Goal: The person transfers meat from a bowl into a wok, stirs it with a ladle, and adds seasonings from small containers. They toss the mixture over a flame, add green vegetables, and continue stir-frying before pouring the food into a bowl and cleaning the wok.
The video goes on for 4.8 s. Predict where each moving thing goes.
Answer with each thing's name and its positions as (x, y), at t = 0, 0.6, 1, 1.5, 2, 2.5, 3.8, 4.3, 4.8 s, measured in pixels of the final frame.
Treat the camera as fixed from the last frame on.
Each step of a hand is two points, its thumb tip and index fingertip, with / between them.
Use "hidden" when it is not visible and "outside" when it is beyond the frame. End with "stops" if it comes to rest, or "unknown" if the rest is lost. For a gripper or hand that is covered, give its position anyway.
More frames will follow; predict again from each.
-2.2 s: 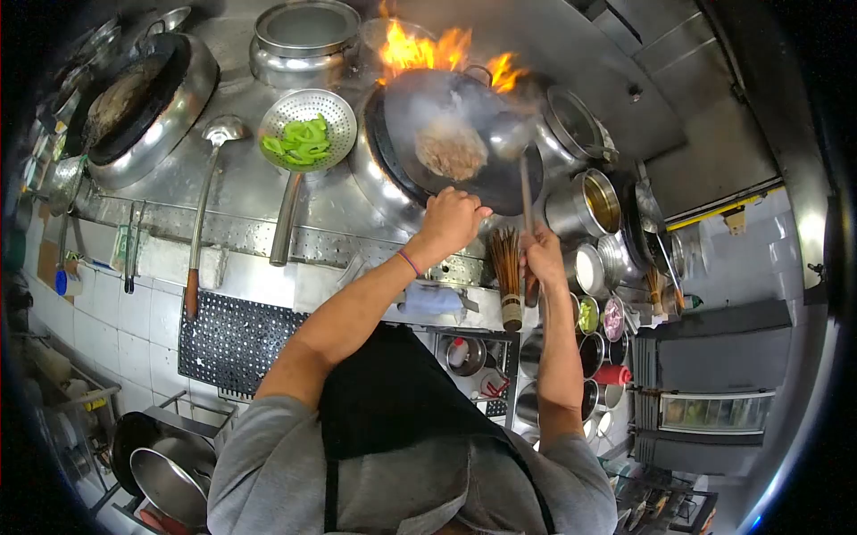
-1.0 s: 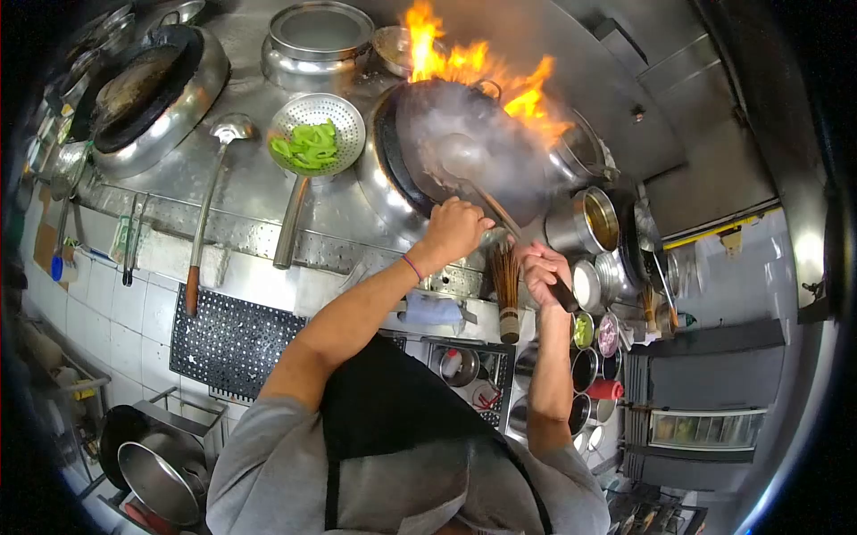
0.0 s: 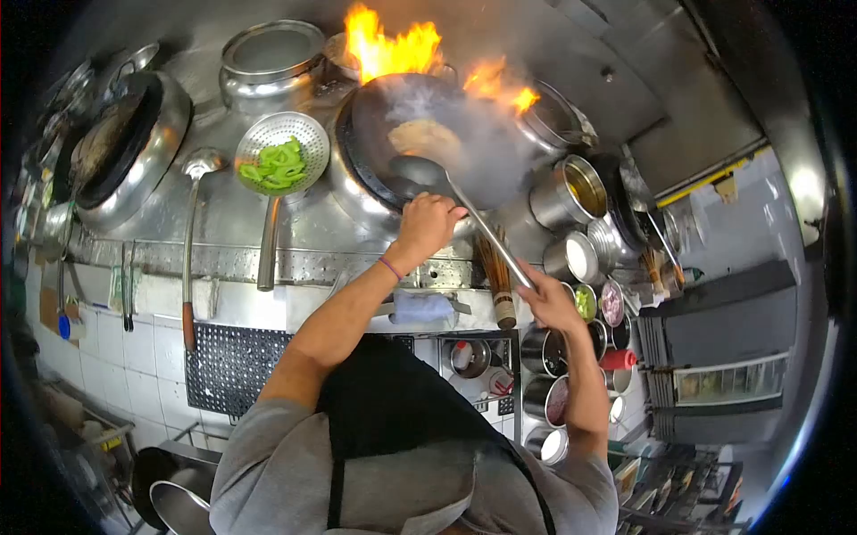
long steel ladle with dark wooden grip: (482, 227) (481, 195) (472, 191) (476, 221) (629, 336) (619, 440) (591, 398) (610, 390) (549, 252)
red squeeze bottle: (617, 360) (617, 360) (617, 360) (617, 360) (617, 360) (612, 358) (522, 296) (484, 289) (415, 293)
left hand: (464, 212)/(449, 217) (463, 212)/(449, 216) (458, 210)/(445, 215) (459, 209)/(444, 214) (573, 306)/(567, 302) (611, 373)/(620, 352) (528, 302)/(527, 259) (494, 302)/(484, 258) (437, 296)/(418, 257)
right hand: (521, 289)/(520, 261) (474, 227)/(475, 214) (491, 234)/(495, 209) (472, 295)/(483, 274) (584, 381)/(592, 367) (587, 451)/(591, 447) (571, 419)/(570, 410) (589, 417)/(585, 416) (539, 295)/(544, 275)

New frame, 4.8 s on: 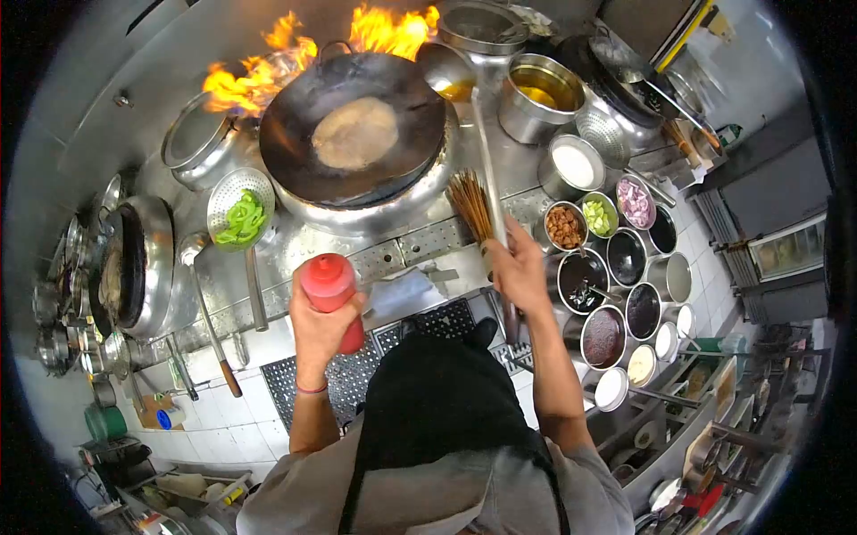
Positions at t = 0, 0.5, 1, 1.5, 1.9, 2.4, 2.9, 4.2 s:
long steel ladle with dark wooden grip: (489, 187) (401, 208) (409, 192) (653, 262) (649, 292) (657, 290) (668, 289) (391, 175)
red squeeze bottle: (333, 301) (264, 167) (264, 204) (276, 283) (321, 255) (335, 261) (317, 268) (247, 338)
left hand: (359, 295)/(327, 265) (297, 160)/(295, 140) (278, 181)/(263, 155) (266, 249)/(238, 231) (323, 222)/(280, 191) (341, 229)/(303, 196) (318, 244)/(289, 218) (258, 330)/(232, 316)
right hand: (493, 244)/(497, 215) (408, 243)/(404, 242) (434, 247)/(435, 218) (632, 297)/(633, 281) (637, 306)/(638, 299) (643, 305)/(641, 300) (653, 305)/(651, 301) (401, 204)/(397, 190)

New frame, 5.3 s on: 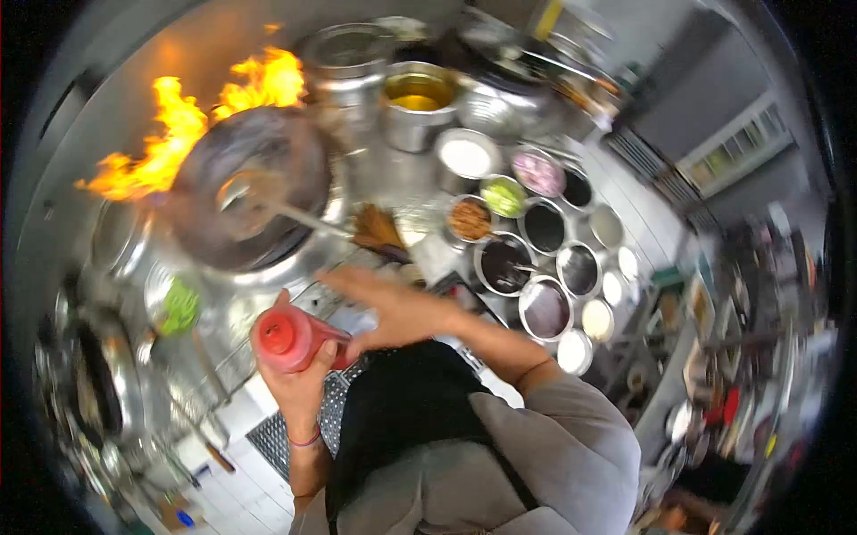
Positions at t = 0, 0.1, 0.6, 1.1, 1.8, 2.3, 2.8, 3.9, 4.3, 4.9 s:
long steel ladle with dark wooden grip: (305, 218) (305, 218) (305, 218) (305, 218) (305, 218) (305, 218) (305, 218) (305, 218) (305, 218) (284, 217)
red squeeze bottle: (303, 341) (341, 314) (600, 204) (587, 224) stops
left hand: (334, 344)/(279, 306) (386, 329)/(327, 274) (420, 311)/(422, 294) (367, 327)/(366, 316) (371, 350)/(368, 340) (345, 364)/(341, 354) (307, 377)/(306, 367) (302, 379)/(298, 371) (295, 384)/(292, 375) (262, 323)/(252, 309)
right hand: (348, 338)/(326, 274) (372, 361)/(360, 280) (584, 203)/(613, 200) (534, 202)/(536, 189) (494, 208)/(484, 203) (467, 170)/(465, 164) (388, 149)/(385, 146) (456, 196)/(455, 190) (297, 148)/(298, 143) (317, 252)/(306, 232)

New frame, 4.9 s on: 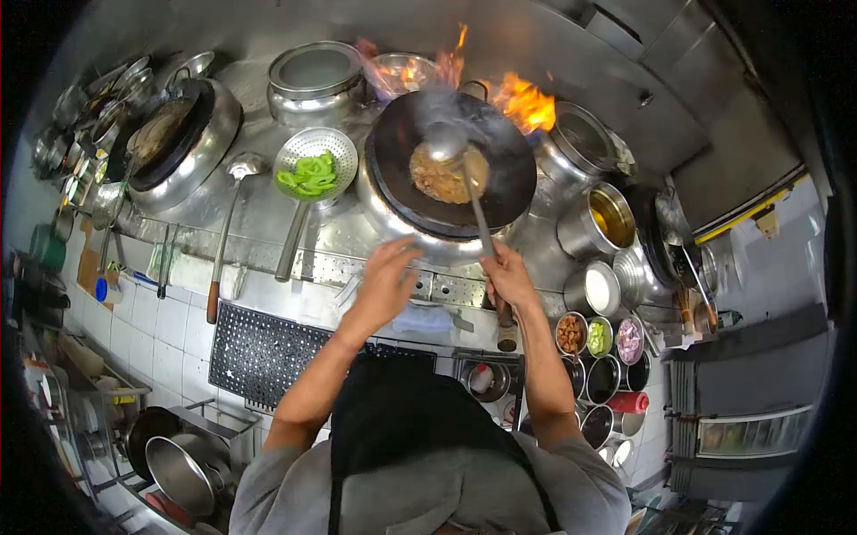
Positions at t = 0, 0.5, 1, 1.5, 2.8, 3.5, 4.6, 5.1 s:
long steel ladle with dark wooden grip: (478, 214) (512, 219) (515, 216) (498, 222) (499, 242) (485, 214) (511, 194) (514, 235)
perforated steel strainer with handle: (313, 171) (313, 171) (313, 171) (313, 171) (313, 170) (402, 133) (299, 176) (303, 174)
sliced green peppers: (308, 175) (308, 175) (308, 175) (308, 175) (308, 175) (400, 134) (451, 170) (452, 197)
left hand: (411, 267)/(415, 251) (472, 242)/(451, 247) (477, 245)/(459, 251) (479, 246)/(460, 252) (294, 256)/(291, 250) (393, 230)/(385, 225) (284, 254)/(290, 254) (454, 229)/(451, 219)
right hand: (485, 262)/(486, 241) (517, 266)/(525, 241) (517, 259)/(514, 240) (526, 240)/(506, 239) (490, 300)/(498, 280) (489, 275)/(498, 250) (504, 226)/(510, 209) (545, 287)/(541, 255)

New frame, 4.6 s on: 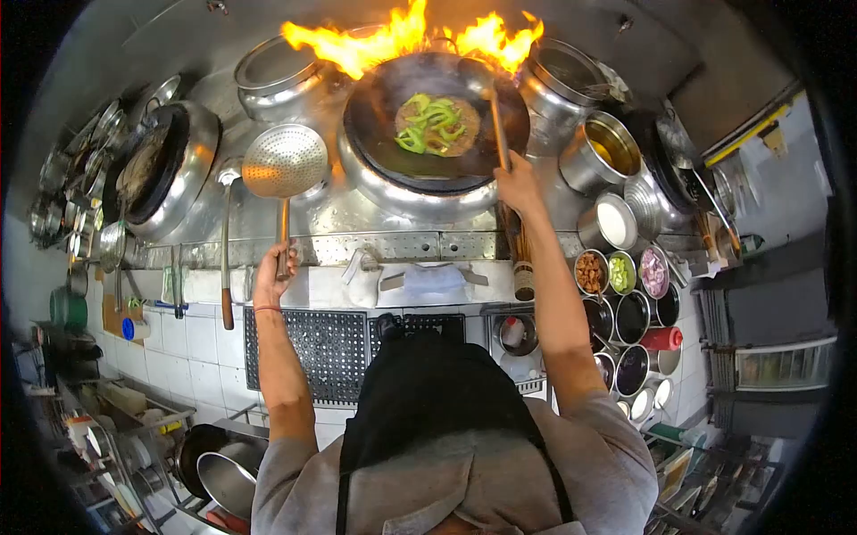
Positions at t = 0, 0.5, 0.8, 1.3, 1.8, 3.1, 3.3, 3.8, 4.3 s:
black steel wok: (441, 116) (441, 116) (432, 116) (443, 146) (441, 134) (440, 121) (434, 120) (445, 119) (445, 119)
long steel ladle with dark wooden grip: (499, 136) (508, 178) (554, 213) (528, 195) (544, 199) (491, 163) (456, 115) (306, 65) (282, 81)
perforated steel strainer with handle: (285, 167) (289, 164) (289, 164) (289, 164) (289, 164) (289, 164) (289, 164) (300, 180) (311, 199)
sliced green peppers: (430, 124) (433, 150) (436, 134) (397, 147) (411, 142) (433, 120) (430, 122) (447, 121) (447, 121)
left hand: (284, 246)/(291, 244) (443, 182)/(438, 173) (465, 176)/(445, 180) (470, 172)/(450, 184) (461, 182)/(444, 194) (452, 175)/(441, 186) (419, 176)/(412, 175) (306, 262)/(298, 266) (315, 297)/(305, 291)
right hand: (497, 170)/(501, 152) (551, 227)/(541, 194) (598, 269)/(591, 234) (575, 237)/(561, 205) (599, 252)/(588, 219) (496, 236)/(497, 227) (467, 175)/(467, 169) (304, 91)/(308, 91) (293, 79)/(291, 85)

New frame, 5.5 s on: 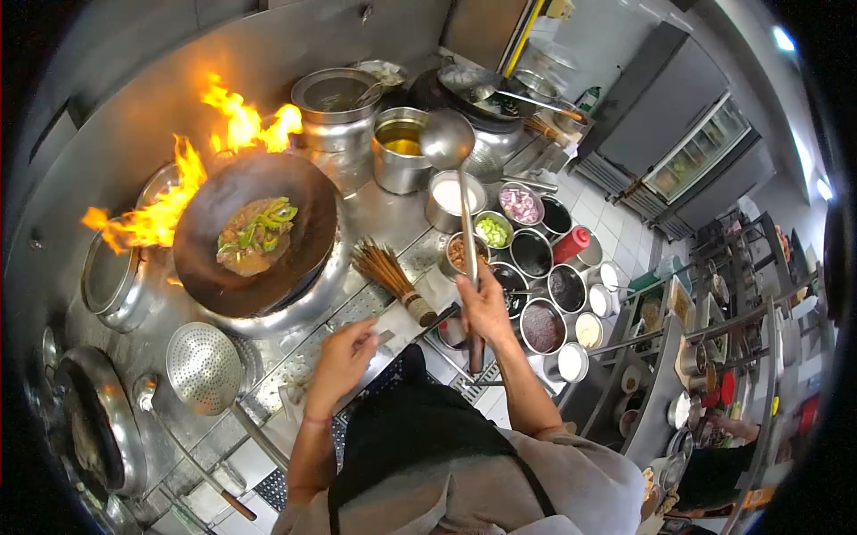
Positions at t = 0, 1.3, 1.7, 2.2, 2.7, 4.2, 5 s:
long steel ladle with dark wooden grip: (467, 234) (482, 251) (482, 241) (481, 244) (481, 245) (474, 247) (480, 242)
left hand: (376, 340)/(373, 325) (433, 233)/(443, 214) (423, 234)/(441, 209) (415, 229)/(437, 204) (414, 227)/(434, 204) (428, 237)/(441, 210) (426, 239)/(443, 209)
right hand: (458, 282)/(464, 260) (483, 296)/(490, 270) (477, 287)/(487, 266) (475, 289)/(485, 265) (474, 292)/(482, 271) (480, 285)/(487, 259) (486, 283)/(494, 260)

